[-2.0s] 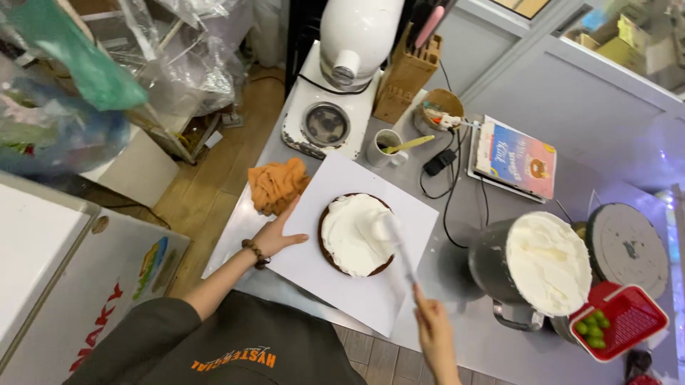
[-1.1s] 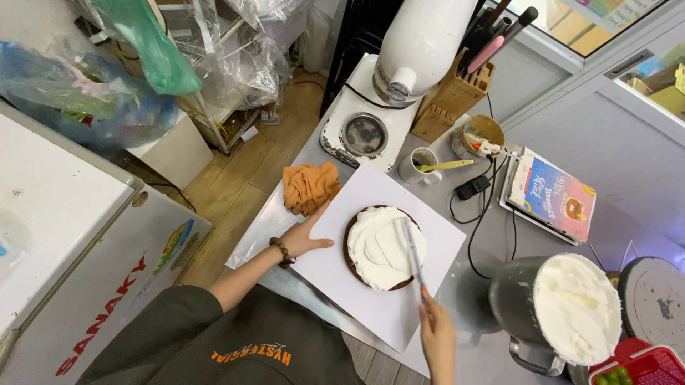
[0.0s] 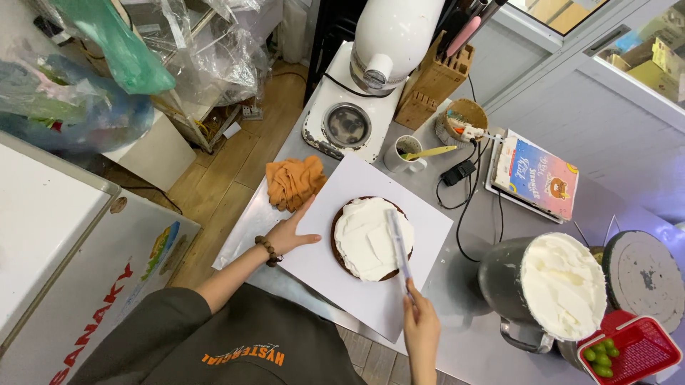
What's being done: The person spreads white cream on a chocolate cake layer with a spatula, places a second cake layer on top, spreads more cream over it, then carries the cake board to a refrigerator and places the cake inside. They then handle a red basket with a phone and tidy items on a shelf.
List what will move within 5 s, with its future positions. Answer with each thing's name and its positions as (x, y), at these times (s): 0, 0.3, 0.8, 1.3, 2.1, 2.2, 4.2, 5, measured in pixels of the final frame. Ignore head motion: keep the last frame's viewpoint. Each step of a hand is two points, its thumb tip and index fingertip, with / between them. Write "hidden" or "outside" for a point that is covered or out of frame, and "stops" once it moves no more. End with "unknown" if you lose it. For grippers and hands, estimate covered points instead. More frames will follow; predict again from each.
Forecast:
icing spatula with pink handle: (401, 257) (401, 274) (397, 267) (387, 274) (382, 282) (481, 277) hidden hidden
left hand: (320, 240)/(312, 196) (320, 241)/(312, 196) (321, 241)/(312, 196) (322, 240)/(314, 196) (317, 238)/(309, 195) (317, 238)/(309, 195) (247, 249)/(236, 229) outside
right hand: (404, 300)/(408, 283) (414, 313)/(415, 292) (411, 311)/(416, 294) (412, 311)/(414, 293) (414, 328)/(417, 310) (470, 329)/(482, 314) unknown

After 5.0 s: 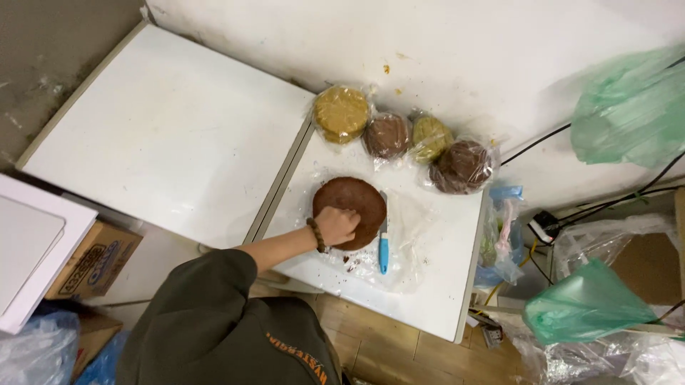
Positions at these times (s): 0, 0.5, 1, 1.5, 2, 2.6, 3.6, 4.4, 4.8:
chocolate cake layer: (350, 212) (436, 291) outside outside outside outside outside outside outside
left hand: (353, 232)/(351, 220) (426, 245)/(433, 248) outside outside outside outside outside outside outside

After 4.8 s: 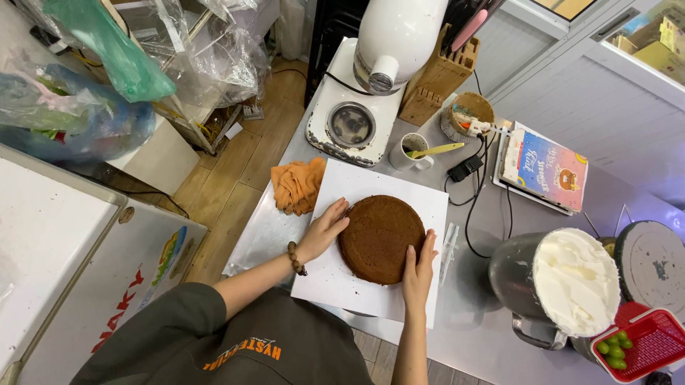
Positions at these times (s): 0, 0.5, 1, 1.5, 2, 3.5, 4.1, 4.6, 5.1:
icing spatula with pink handle: (447, 257) (447, 257) (440, 273) (452, 282) (634, 339) (403, 267) (577, 315) (573, 306) (575, 301)
left hand: (345, 219)/(342, 198) (397, 286)/(408, 240) (396, 275)/(411, 237) (396, 264)/(404, 211) (318, 239)/(299, 209) (315, 227)/(302, 207) (312, 232)/(312, 221) (315, 232)/(313, 222) (318, 231)/(317, 219)
right hand: (412, 247)/(431, 227) (434, 263)/(455, 250) (425, 306)/(448, 299) (443, 310)/(464, 298) (664, 377)/(666, 376) (416, 317)/(417, 294) (570, 342)/(576, 316) (576, 315)/(572, 310) (577, 326)/(573, 311)

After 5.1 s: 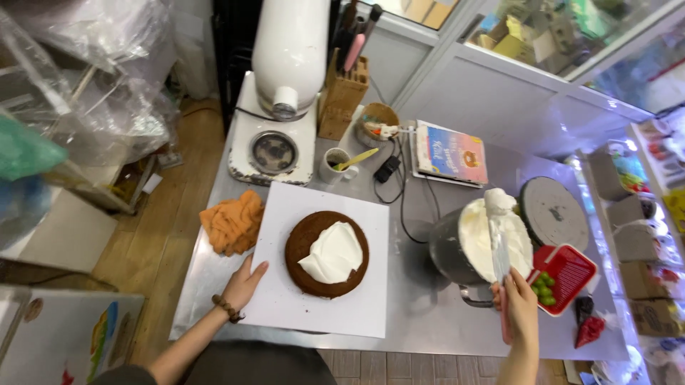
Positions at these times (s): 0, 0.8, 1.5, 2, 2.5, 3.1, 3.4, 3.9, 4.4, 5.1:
icing spatula with pink handle: (500, 257) (543, 291) (475, 280) (375, 271) (375, 250) (333, 293) (356, 264) (354, 290) (344, 292) (350, 277)
left hand: (265, 262)/(262, 250) (263, 261)/(260, 247) (261, 259)/(258, 246) (261, 258)/(255, 241) (263, 256)/(258, 245) (262, 258)/(258, 245) (262, 257)/(257, 246) (263, 252)/(258, 236) stops
right hand: (506, 277)/(500, 265) (561, 312)/(557, 296) (483, 313)/(482, 292) (402, 315)/(397, 296) (396, 294)/(393, 277) (377, 316)/(367, 301) (379, 302)/(377, 288) (390, 318)/(387, 303) (383, 325)/(378, 306) (377, 323)/(376, 306)

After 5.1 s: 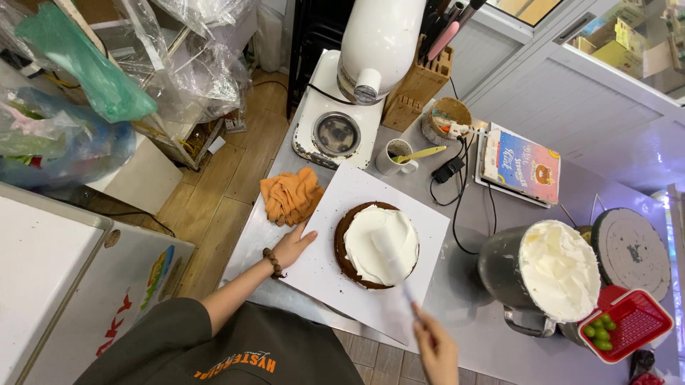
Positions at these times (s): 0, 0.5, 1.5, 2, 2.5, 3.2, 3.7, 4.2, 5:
icing spatula with pink handle: (399, 276) (440, 296) (439, 297) (425, 284) hidden hidden hidden hidden hidden
white square cake board: (367, 252) (366, 252) (369, 243) (353, 245) (353, 245) (353, 245) hidden hidden hidden
orange cloth: (291, 197) (291, 197) (291, 197) (282, 189) (254, 184) (247, 210) (249, 162) hidden hidden
left hand: (315, 232)/(313, 216) (315, 233)/(313, 219) (313, 229)/(313, 215) (290, 203)/(288, 179) (237, 177)/(241, 170) (230, 209)/(238, 199) (197, 225)/(196, 203) (91, 252)/(59, 237) (165, 114)/(144, 105)
right hand: (416, 328)/(417, 310) (457, 325)/(455, 307) (422, 334)/(445, 323) unknown

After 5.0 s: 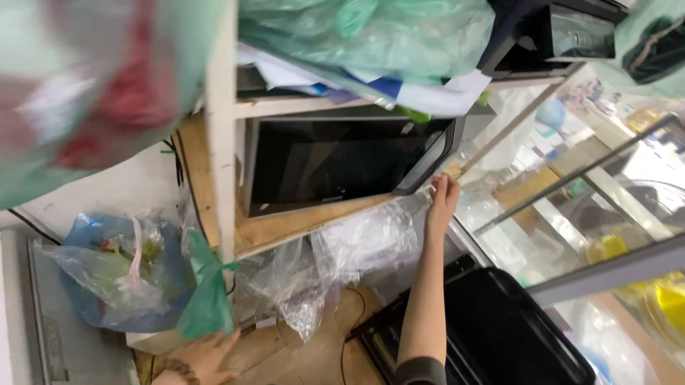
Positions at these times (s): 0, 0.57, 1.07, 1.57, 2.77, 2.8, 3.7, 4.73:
black glass microwave door: (348, 160) (360, 214) (337, 227) (308, 242) (306, 242) (308, 243) (328, 161) (324, 154)
plastic-wrapped yellow cake: hidden (332, 140) (300, 154) (297, 144) (299, 146) (300, 148) hidden hidden
left hand: (235, 375)/(235, 331) (403, 294)/(415, 284) unknown
right hand: (445, 182)/(443, 176) (455, 230)/(447, 221) (304, 164)/(300, 133) (298, 155)/(294, 138) (299, 155)/(308, 124) (298, 154)/(308, 124) (436, 179)/(435, 187) unknown

